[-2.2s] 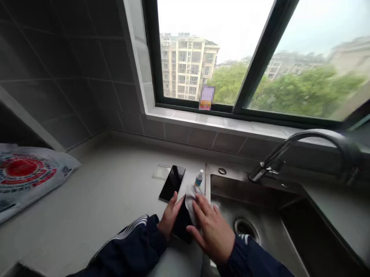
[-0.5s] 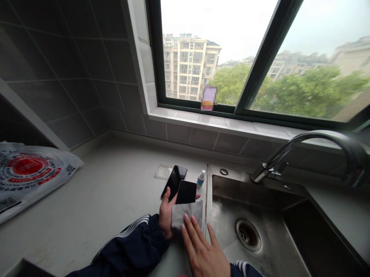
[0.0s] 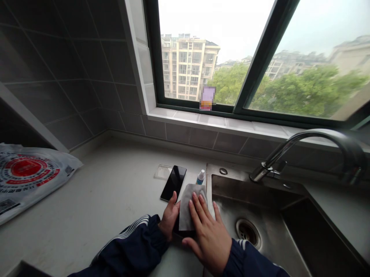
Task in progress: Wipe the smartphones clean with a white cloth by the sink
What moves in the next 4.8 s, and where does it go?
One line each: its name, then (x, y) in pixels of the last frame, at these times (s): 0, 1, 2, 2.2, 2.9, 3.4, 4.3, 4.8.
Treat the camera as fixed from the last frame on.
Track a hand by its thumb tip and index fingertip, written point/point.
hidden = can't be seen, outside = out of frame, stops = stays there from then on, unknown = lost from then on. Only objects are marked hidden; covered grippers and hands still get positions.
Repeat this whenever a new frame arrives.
smartphone with white edges: (186, 212) (184, 215) (187, 205) (185, 202) (186, 217) (187, 203) (186, 215) (187, 220)
left hand: (178, 192)/(197, 193) (173, 192)/(193, 189) (174, 188)/(197, 193) (172, 187)/(196, 191) (177, 192)/(197, 191) (173, 187)/(198, 195) (175, 190)/(196, 188) (181, 193)/(199, 191)
right hand: (185, 239)/(189, 202) (183, 227)/(184, 197) (169, 258)/(172, 216) unknown

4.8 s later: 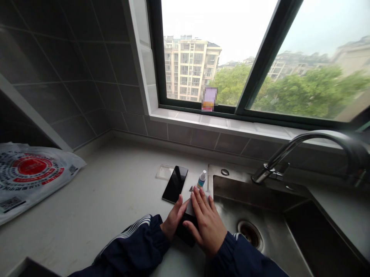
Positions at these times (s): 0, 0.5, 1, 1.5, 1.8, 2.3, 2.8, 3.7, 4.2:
smartphone with white edges: (188, 220) (188, 210) (187, 201) (185, 202) (189, 209) (189, 218) (191, 206) (186, 216) (189, 220)
white cleaning cloth: (197, 205) (195, 209) (190, 211) (192, 213) (195, 208) (201, 205) (192, 216) (195, 204) (199, 205)
left hand: (183, 194)/(201, 192) (178, 190)/(202, 197) (174, 187)/(198, 192) (172, 188)/(192, 186) (175, 190)/(196, 191) (182, 194)/(201, 194) (176, 189)/(200, 195) (179, 191)/(196, 191) (180, 192)/(201, 192)
right hand: (187, 220)/(191, 193) (174, 245)/(177, 210) (169, 269)/(171, 223) (177, 271)/(177, 221) (179, 250)/(184, 207) (183, 227)/(190, 195) (168, 266)/(174, 217) (185, 228)/(185, 201) (190, 223)/(190, 196)

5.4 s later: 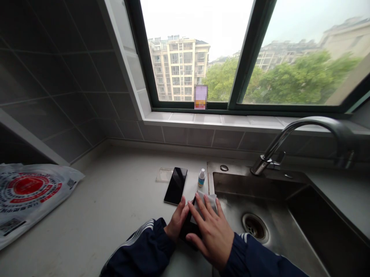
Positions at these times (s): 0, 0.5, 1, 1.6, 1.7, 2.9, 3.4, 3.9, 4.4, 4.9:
smartphone with white edges: (191, 222) (191, 223) (191, 221) (191, 216) (193, 214) (188, 208) (188, 212) (189, 206) (191, 220) (192, 210)
white cleaning cloth: (204, 209) (204, 210) (204, 208) (204, 207) (205, 209) (195, 213) (197, 208) (190, 219) (198, 205) (192, 216)
left hand: (185, 196)/(202, 195) (185, 196)/(203, 195) (185, 196)/(204, 196) (182, 193)/(203, 193) (181, 191)/(202, 193) (175, 190)/(198, 190) (176, 190)/(198, 191) (175, 189)/(196, 190) (180, 192)/(202, 192) (178, 191)/(204, 201)
right hand: (191, 235)/(188, 202) (189, 238)/(188, 204) (190, 234)/(189, 202) (188, 242)/(189, 205) (183, 257)/(185, 212) (185, 244)/(185, 208) (190, 232)/(187, 202) (175, 271)/(174, 226) (189, 223)/(190, 195) (180, 250)/(180, 211)

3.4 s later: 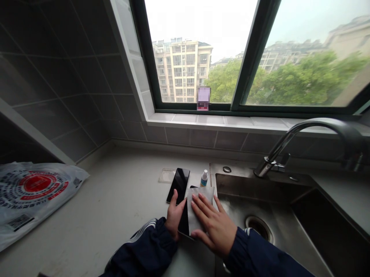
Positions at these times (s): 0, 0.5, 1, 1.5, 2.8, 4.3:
smartphone with white edges: (191, 213) (192, 207) (194, 221) (195, 211) (194, 219) (195, 224)
white cleaning cloth: (200, 209) (192, 221) (200, 206) (195, 218) (198, 209) (202, 209)
left hand: (179, 190)/(201, 192) (177, 190)/(199, 191) (183, 193)/(204, 193) (180, 192)/(207, 202) (183, 193)/(205, 194) (186, 197)/(208, 197)
right hand: (193, 233)/(190, 202) (178, 272)/(177, 226) (192, 225)/(193, 196) (182, 251)/(182, 211) (189, 231)/(191, 198) (189, 228)/(189, 198)

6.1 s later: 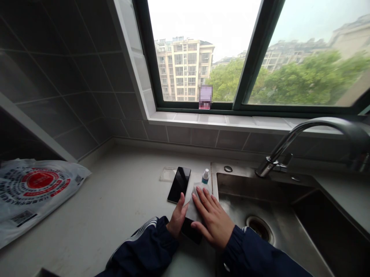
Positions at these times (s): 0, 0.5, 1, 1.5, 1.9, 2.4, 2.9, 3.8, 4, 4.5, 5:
smartphone with white edges: (194, 219) (196, 222) (197, 209) (195, 207) (193, 205) (194, 211) (197, 225) (198, 223) (198, 224) (199, 223) (197, 221)
white cleaning cloth: (200, 203) (202, 210) (195, 220) (196, 221) (197, 222) (198, 219) (203, 209) (205, 208) (206, 207) (208, 212) (206, 213)
left hand: (185, 192)/(205, 192) (187, 195)/(208, 194) (182, 191)/(206, 206) (178, 190)/(204, 195) (176, 189)/(200, 191) (180, 190)/(204, 192) (188, 195)/(209, 195) stops
right hand: (194, 221)/(193, 194) (188, 233)/(189, 200) (178, 264)/(180, 217) outside/(179, 226) outside/(184, 228) (188, 258)/(192, 213) (190, 229)/(196, 198) (195, 226)/(200, 198) (194, 229)/(199, 199) (197, 229)/(204, 200) (195, 232)/(202, 201)

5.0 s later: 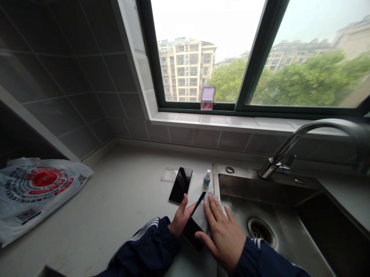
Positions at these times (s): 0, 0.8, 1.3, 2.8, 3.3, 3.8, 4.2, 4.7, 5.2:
smartphone with white edges: (199, 222) (200, 221) (200, 227) (165, 183) (167, 182) (168, 177) stops
white cleaning cloth: (208, 214) (202, 217) (207, 206) (185, 253) (187, 254) (187, 255) (187, 248) (205, 214) (199, 212)
left hand: (188, 194)/(212, 197) (188, 194)/(211, 200) (190, 196)/(213, 202) (157, 173)/(169, 172) (166, 172)/(166, 172) (156, 164)/(161, 167) (163, 176)/(165, 173) (200, 216)/(197, 218) (196, 210)/(198, 216)
right hand: (197, 233)/(204, 202) (189, 245)/(188, 212) (202, 216)/(201, 197) (185, 234)/(185, 241) (184, 237)/(184, 242) (184, 237)/(184, 242) (188, 231)/(187, 238) (211, 196)/(206, 198) (214, 198)/(209, 201)

